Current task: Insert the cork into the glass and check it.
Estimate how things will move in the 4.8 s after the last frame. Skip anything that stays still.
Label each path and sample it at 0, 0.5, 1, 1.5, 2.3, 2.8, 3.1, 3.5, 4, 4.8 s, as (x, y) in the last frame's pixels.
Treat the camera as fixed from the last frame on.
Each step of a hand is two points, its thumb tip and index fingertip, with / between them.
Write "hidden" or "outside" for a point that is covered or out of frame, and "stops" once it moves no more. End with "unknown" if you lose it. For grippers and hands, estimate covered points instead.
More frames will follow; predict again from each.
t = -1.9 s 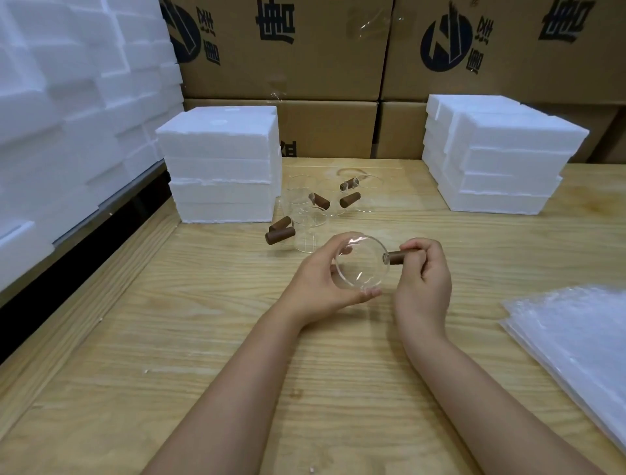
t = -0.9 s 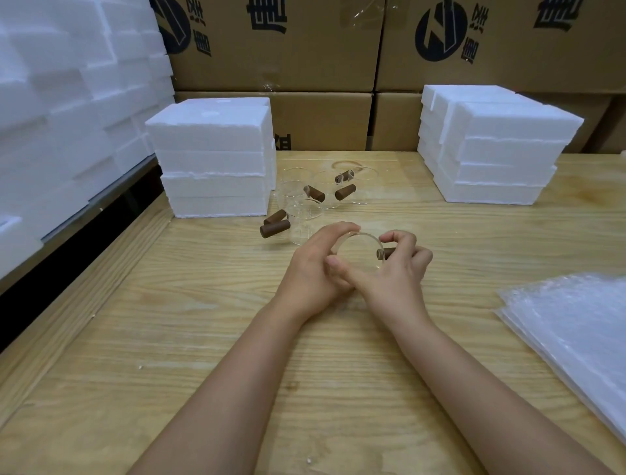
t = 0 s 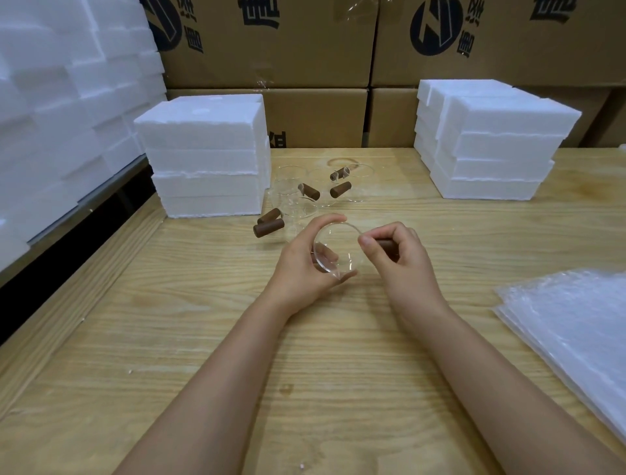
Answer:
glass cup with wooden handle: (339, 249) (350, 262) (350, 250) (337, 247) (353, 236) (352, 246) (354, 251) (363, 255) (348, 239) (355, 244)
left hand: (360, 271)/(348, 217) (356, 275)/(358, 227) (339, 271)/(351, 220) (350, 272)/(343, 215) (365, 282)/(339, 191) (365, 275)/(354, 215) (365, 277)/(358, 221) (366, 279)/(363, 226) (359, 265)/(345, 211) (370, 274)/(356, 216)
right hand: (357, 237)/(362, 241) (345, 234)/(376, 244) (323, 276)/(371, 238) (364, 243)/(363, 239) (397, 223)/(389, 237) (392, 221)/(385, 244) (363, 222)/(375, 238) (334, 241)/(374, 239) (342, 262)/(359, 232) (369, 226)/(372, 242)

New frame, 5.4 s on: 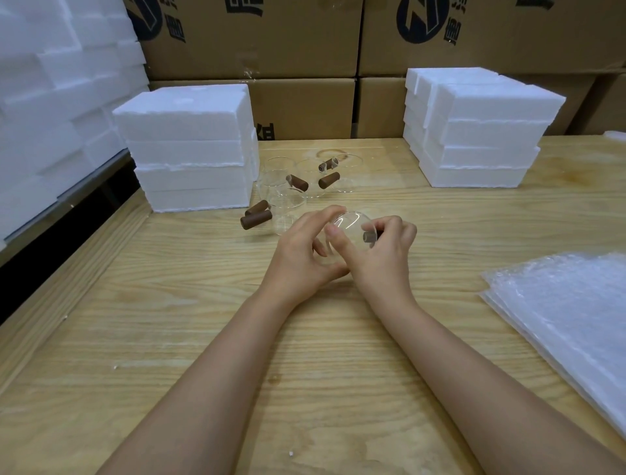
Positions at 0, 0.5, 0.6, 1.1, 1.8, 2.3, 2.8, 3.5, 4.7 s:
glass cup with wooden handle: (352, 233) (344, 234) (342, 232) (340, 228) (350, 237) (351, 238) (341, 226) (340, 226) (332, 211)
left hand: (350, 263)/(347, 208) (354, 264)/(344, 207) (358, 260)/(344, 202) (351, 253)/(338, 200) (354, 262)/(341, 209) (353, 264)/(344, 211) (353, 252)/(339, 200) (362, 254)/(340, 188) (325, 223)/(318, 192)
right hand: (322, 234)/(363, 226) (361, 214)/(365, 228) (363, 215)/(364, 225) (326, 244)/(357, 218) (358, 217)/(366, 229) (353, 216)/(369, 230) (336, 229)/(360, 213) (383, 206)/(383, 213) (325, 225)/(354, 216)

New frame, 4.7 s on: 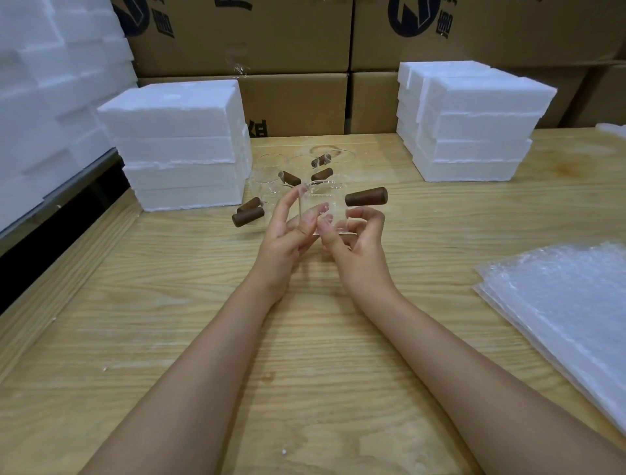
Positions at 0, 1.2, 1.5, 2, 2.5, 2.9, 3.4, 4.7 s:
glass cup with wooden handle: (324, 207) (338, 204) (340, 200) (335, 201) (342, 195) (337, 199) (342, 203) (334, 201)
left hand: (317, 218)/(310, 188) (332, 225)/(316, 187) (329, 219)/(312, 182) (331, 227)/(309, 178) (333, 222)/(307, 173) (334, 224)/(312, 175) (345, 223)/(310, 164) (338, 223)/(304, 179)
right hand: (317, 220)/(346, 211) (330, 218)/(355, 207) (353, 202)/(349, 202) (352, 200)/(345, 197) (362, 196)/(347, 198) (364, 196)/(337, 198) (346, 204)/(351, 202) (353, 201)/(330, 198)

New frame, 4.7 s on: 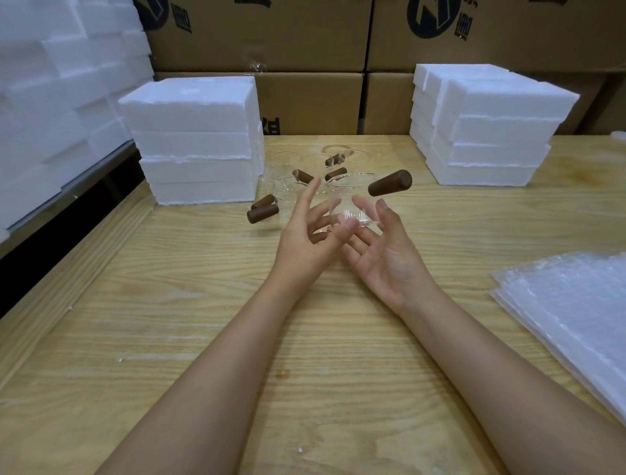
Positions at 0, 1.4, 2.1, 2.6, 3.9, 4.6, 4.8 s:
glass cup with wooden handle: (352, 200) (339, 212) (355, 219) (350, 223) (346, 218) (333, 220) (331, 219)
left hand: (357, 222)/(321, 178) (345, 216)/(333, 204) (367, 252)/(347, 193) (362, 232)/(348, 209) (357, 253)/(335, 200) (336, 234)/(337, 212) (333, 235)/(337, 209)
right hand: (372, 201)/(348, 197) (379, 198)/(391, 194) (411, 207)/(389, 223) (378, 199)/(391, 215) (396, 198)/(378, 216) (389, 199)/(358, 181) (384, 198)/(360, 187)

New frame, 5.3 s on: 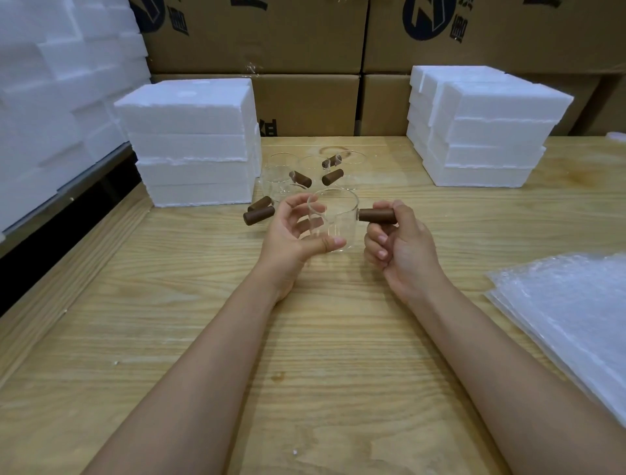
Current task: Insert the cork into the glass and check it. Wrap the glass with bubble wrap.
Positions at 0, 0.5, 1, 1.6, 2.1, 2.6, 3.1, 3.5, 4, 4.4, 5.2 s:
glass cup with wooden handle: (335, 218) (347, 222) (342, 227) (346, 224) (339, 231) (338, 232) (335, 239) (329, 237) hidden hidden (333, 244)
bubble wrap bag: (575, 316) (575, 316) (575, 316) (575, 316) (575, 316) (575, 316) (575, 316) (575, 316) hidden hidden (393, 163)
left hand: (344, 245)/(318, 199) (357, 255)/(340, 197) (349, 250)/(334, 199) (357, 254)/(336, 198) (355, 257)/(325, 206) (357, 258)/(329, 213) (352, 262)/(327, 218) (342, 259)/(323, 209) unknown
right hand: (388, 203)/(372, 209) (395, 219)/(384, 220) (393, 219)/(382, 220) (403, 198)/(382, 216) (394, 195)/(375, 214) (385, 205)/(380, 222) (385, 217)/(385, 217) unknown

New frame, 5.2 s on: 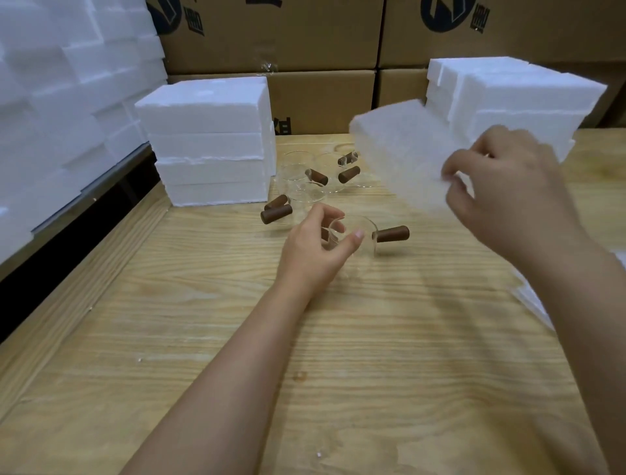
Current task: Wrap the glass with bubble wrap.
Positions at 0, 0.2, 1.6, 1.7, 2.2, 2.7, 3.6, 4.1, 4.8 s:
glass cup with wooden handle: (353, 242) (352, 249) (355, 250) (360, 253) (371, 237) (390, 234) (414, 224) (397, 221) (411, 233)
bubble wrap bag: (416, 159) (383, 193) (390, 197) (394, 198) (389, 218) (404, 228) (430, 234) (423, 209) (395, 204)
left hand: (362, 231)/(346, 218) (358, 229)/(345, 203) (340, 198)/(343, 175) (336, 194)/(343, 175) (330, 216)/(336, 187) (348, 229)/(383, 192) (373, 218)/(363, 191) (392, 214)/(384, 205) (373, 214)/(369, 194)
right hand: (463, 173)/(457, 169) (442, 180)/(438, 178) (390, 246)/(383, 243) (396, 248)/(391, 246) (423, 233)/(418, 221) (432, 226)/(439, 217) (453, 207)/(449, 209) (440, 222)/(433, 220) (442, 198)/(417, 199)

